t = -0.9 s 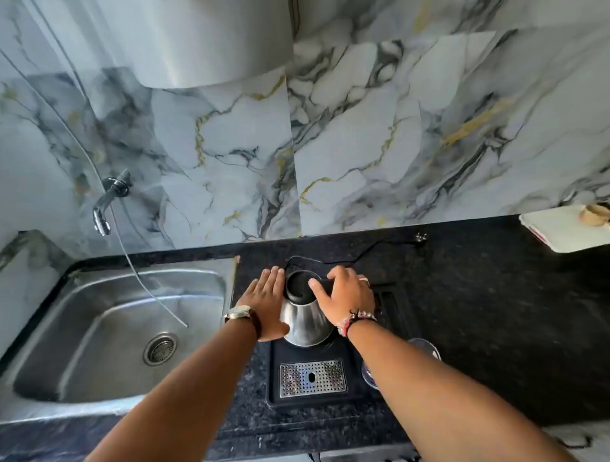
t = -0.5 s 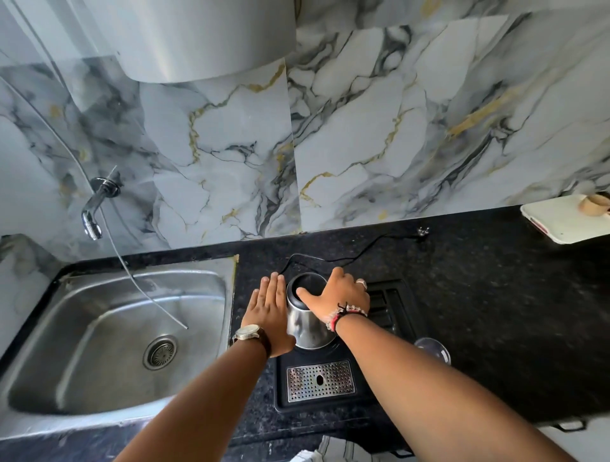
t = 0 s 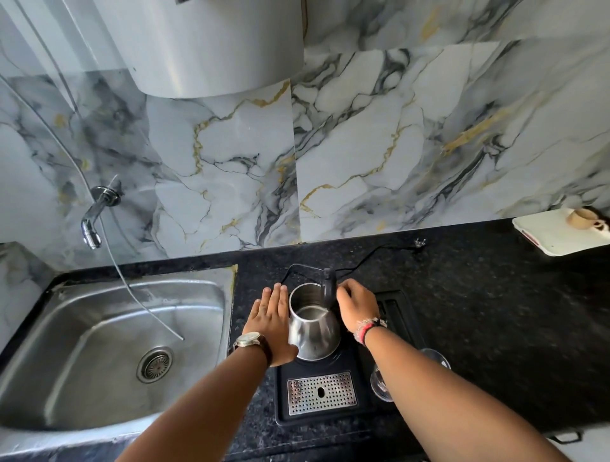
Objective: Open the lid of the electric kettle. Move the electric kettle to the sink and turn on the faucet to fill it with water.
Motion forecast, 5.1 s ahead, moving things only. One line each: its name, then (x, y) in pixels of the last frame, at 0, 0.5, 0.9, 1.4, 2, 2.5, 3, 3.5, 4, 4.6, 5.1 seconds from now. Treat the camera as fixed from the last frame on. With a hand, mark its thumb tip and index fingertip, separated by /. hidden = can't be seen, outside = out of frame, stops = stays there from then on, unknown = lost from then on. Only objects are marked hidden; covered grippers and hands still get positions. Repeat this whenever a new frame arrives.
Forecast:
stainless steel electric kettle with black hinged lid: (314, 324) (312, 314) (232, 311) (151, 325) (116, 286) (111, 288) (108, 290) (109, 293) (108, 296) stops
chrome faucet handle: (91, 235) (91, 235) (91, 235) (91, 235) (97, 234) (102, 233) (105, 241) stops
left hand: (294, 342)/(280, 287) (298, 331)/(278, 277) (226, 312)/(193, 276) (111, 289)/(91, 272) (105, 242)/(87, 218) (96, 239)/(99, 217) (100, 296)/(100, 261) (105, 298)/(104, 263) (104, 302)/(105, 266) stops
right hand: (337, 287)/(337, 298) (357, 265)/(344, 290) (272, 253)/(264, 277) (187, 276)/(186, 297) (153, 245)/(150, 265) (150, 245)/(144, 264) (144, 247)/(141, 266) (145, 250)/(142, 270) (143, 253)/(140, 273) stops

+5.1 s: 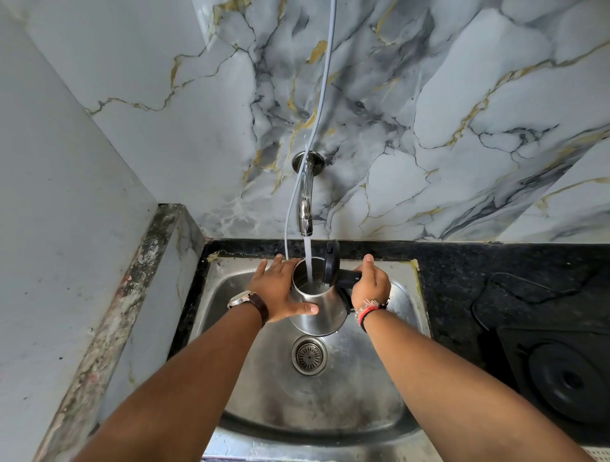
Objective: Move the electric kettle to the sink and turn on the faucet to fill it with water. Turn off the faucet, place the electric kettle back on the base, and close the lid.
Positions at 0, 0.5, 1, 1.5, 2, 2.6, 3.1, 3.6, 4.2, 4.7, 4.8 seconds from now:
stainless steel electric kettle with black hinged lid: (318, 299) (318, 301) (316, 300) (315, 299) (322, 302) (426, 348) outside outside outside outside outside
left hand: (319, 308)/(301, 257) (319, 310)/(300, 258) (304, 218)/(305, 213) (325, 220)/(296, 219) (302, 266)/(305, 262) (412, 303)/(405, 293) outside/(604, 328) outside outside outside outside
right hand: (371, 255)/(353, 276) (370, 256)/(353, 278) (369, 257)/(354, 280) (368, 256)/(354, 282) (378, 258)/(361, 282) (507, 307)/(469, 325) outside outside outside outside outside

